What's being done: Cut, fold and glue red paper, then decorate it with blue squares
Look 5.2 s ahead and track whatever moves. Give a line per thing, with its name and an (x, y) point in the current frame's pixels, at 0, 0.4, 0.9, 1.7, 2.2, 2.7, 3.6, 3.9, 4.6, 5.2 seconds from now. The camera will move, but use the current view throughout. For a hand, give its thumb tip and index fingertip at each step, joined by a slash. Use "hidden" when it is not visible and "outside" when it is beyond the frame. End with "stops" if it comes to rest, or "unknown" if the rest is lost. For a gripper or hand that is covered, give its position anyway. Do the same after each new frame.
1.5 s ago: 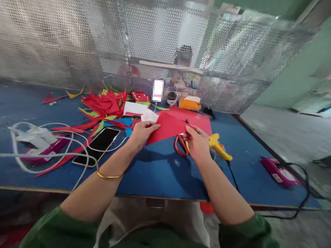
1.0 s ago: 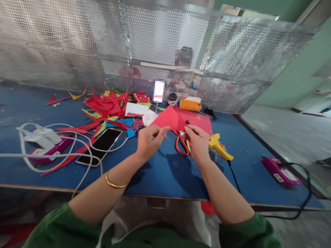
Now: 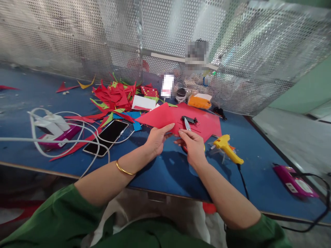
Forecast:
folded red paper: (162, 117) (157, 115) (158, 115) (158, 114) (164, 119) (155, 111) (144, 108) stops
scissors with red and yellow handles: (189, 131) (189, 131) (189, 131) (189, 131) (189, 131) (189, 135) (183, 128) (179, 133) stops
left hand: (175, 124)/(172, 124) (170, 120)/(167, 120) (172, 121)/(169, 122) (172, 120)/(169, 121) (180, 130)/(177, 129) (172, 123)/(170, 124) (164, 117)/(163, 117) (161, 114)/(159, 115) stops
right hand: (179, 131)/(178, 131) (183, 128)/(179, 134) (177, 135)/(177, 136) (181, 131)/(179, 134) (178, 133)/(179, 137) (190, 142)/(189, 137) (180, 138)/(181, 125) (173, 145)/(177, 130) (176, 143)/(175, 131) (175, 142)/(174, 133)

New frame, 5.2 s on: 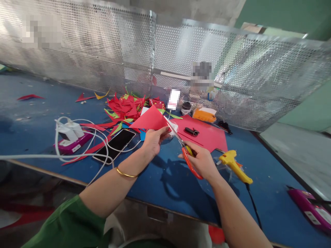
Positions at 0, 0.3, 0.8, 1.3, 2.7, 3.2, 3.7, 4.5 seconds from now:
folded red paper: (153, 119) (154, 120) (154, 120) (166, 123) (195, 146) (188, 146) (178, 154) (170, 175)
scissors with red and yellow handles: (184, 146) (183, 147) (192, 143) (191, 149) (196, 151) stops
left hand: (168, 127)/(167, 128) (168, 127)/(166, 127) (168, 126)/(166, 127) (179, 136)/(176, 135) (179, 146)/(182, 141) (177, 146)/(174, 146) (178, 151)/(176, 138) (157, 177)/(167, 173)
right hand: (181, 155)/(179, 145) (180, 154)/(179, 145) (189, 146)/(190, 142) (193, 153)/(195, 151) (200, 141)/(199, 140) (210, 136)/(208, 132) (191, 150)/(182, 143) (181, 188)/(173, 178)

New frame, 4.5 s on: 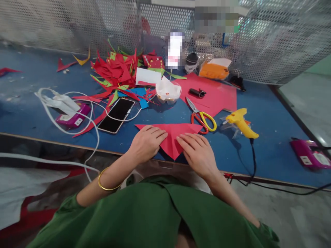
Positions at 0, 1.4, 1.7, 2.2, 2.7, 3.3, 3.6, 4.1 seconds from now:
left hand: (160, 140)/(169, 136) (161, 140)/(158, 144) (161, 140)/(157, 144) (161, 138)/(158, 142) (161, 139)/(158, 144) (164, 148)/(173, 143) (170, 162)/(173, 143) (159, 164)/(163, 144)
right hand: (183, 147)/(176, 140) (177, 142)/(182, 131) (178, 142)/(182, 130) (178, 140)/(182, 128) (178, 141)/(182, 128) (179, 140)/(182, 130) (188, 144)/(188, 129) (177, 161)/(178, 145)

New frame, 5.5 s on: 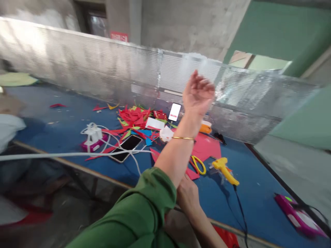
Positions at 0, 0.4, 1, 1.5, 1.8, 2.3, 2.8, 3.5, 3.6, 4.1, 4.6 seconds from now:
folded red paper: (187, 172) (188, 174) (173, 153) (189, 147) (185, 140) (181, 138) (184, 143) (180, 140) (180, 139) (174, 134) (178, 138)
scissors with red and yellow handles: (195, 162) (195, 162) (195, 162) (195, 162) (195, 162) (195, 162) (195, 162) (193, 159) (194, 159) (206, 149) (200, 146)
left hand: (193, 77)/(213, 74) (233, 111)/(226, 121) (180, 129)/(180, 134) (191, 138)/(181, 154) (186, 137)/(186, 144) (179, 144)/(178, 143) (182, 148)/(181, 146) (178, 145)/(177, 144) (177, 144)/(176, 143) (175, 139)/(174, 139) (180, 144)/(179, 144)
right hand: (178, 180)/(175, 183) (180, 179)/(176, 184) (190, 162)/(189, 166) (198, 148)/(198, 149) (192, 150)/(188, 145) (188, 147)/(187, 155) (188, 149)/(192, 152) (199, 167)/(197, 157) (198, 167)/(199, 155) (194, 149)/(198, 146) (187, 146)/(192, 151)

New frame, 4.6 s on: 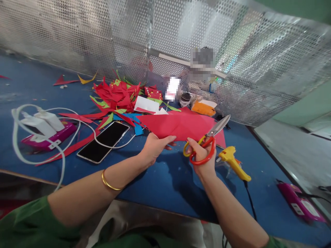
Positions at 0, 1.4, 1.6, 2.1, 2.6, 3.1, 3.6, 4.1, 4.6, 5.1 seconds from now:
folded red paper: (176, 127) (160, 108) (157, 106) (163, 115) (167, 118) stops
scissors with red and yellow handles: (208, 138) (193, 141) (183, 149) (177, 152) (175, 151) (176, 151) stops
left hand: (178, 136)/(176, 135) (161, 118)/(159, 121) (159, 116)/(158, 120) (164, 124)/(166, 128) (168, 128)/(169, 127) (169, 127)/(169, 126) stops
right hand: (188, 138)/(195, 145) (190, 144)/(186, 138) (180, 153)/(177, 146) (181, 154)/(172, 151) (181, 154)/(172, 152) (180, 155)/(172, 153) (179, 154)/(172, 151) (177, 156)/(171, 154) (173, 158)/(171, 154) (173, 157)/(170, 154)

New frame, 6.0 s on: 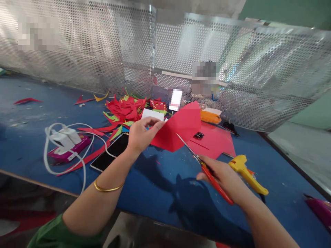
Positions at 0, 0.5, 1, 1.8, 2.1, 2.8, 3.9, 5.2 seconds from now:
folded red paper: (176, 130) (172, 142) (171, 143) (172, 145) (172, 145) (171, 145) (174, 163) (166, 178)
scissors with red and yellow handles: (201, 162) (198, 168) (198, 168) (195, 170) (195, 170) (194, 169) (195, 166) (198, 165)
left hand: (164, 123)/(163, 123) (175, 142)/(174, 140) (175, 143)/(173, 139) (176, 144)/(174, 140) (175, 144)/(174, 140) (175, 141)/(175, 138) (174, 161)/(174, 158) (166, 176)/(167, 175)
right hand: (193, 172)/(193, 164) (192, 176)/(192, 167) (193, 182)/(192, 164) (191, 180)/(189, 173) (190, 179)/(188, 170) (189, 179)/(188, 171) (193, 169)/(193, 159) (179, 175)/(177, 177)

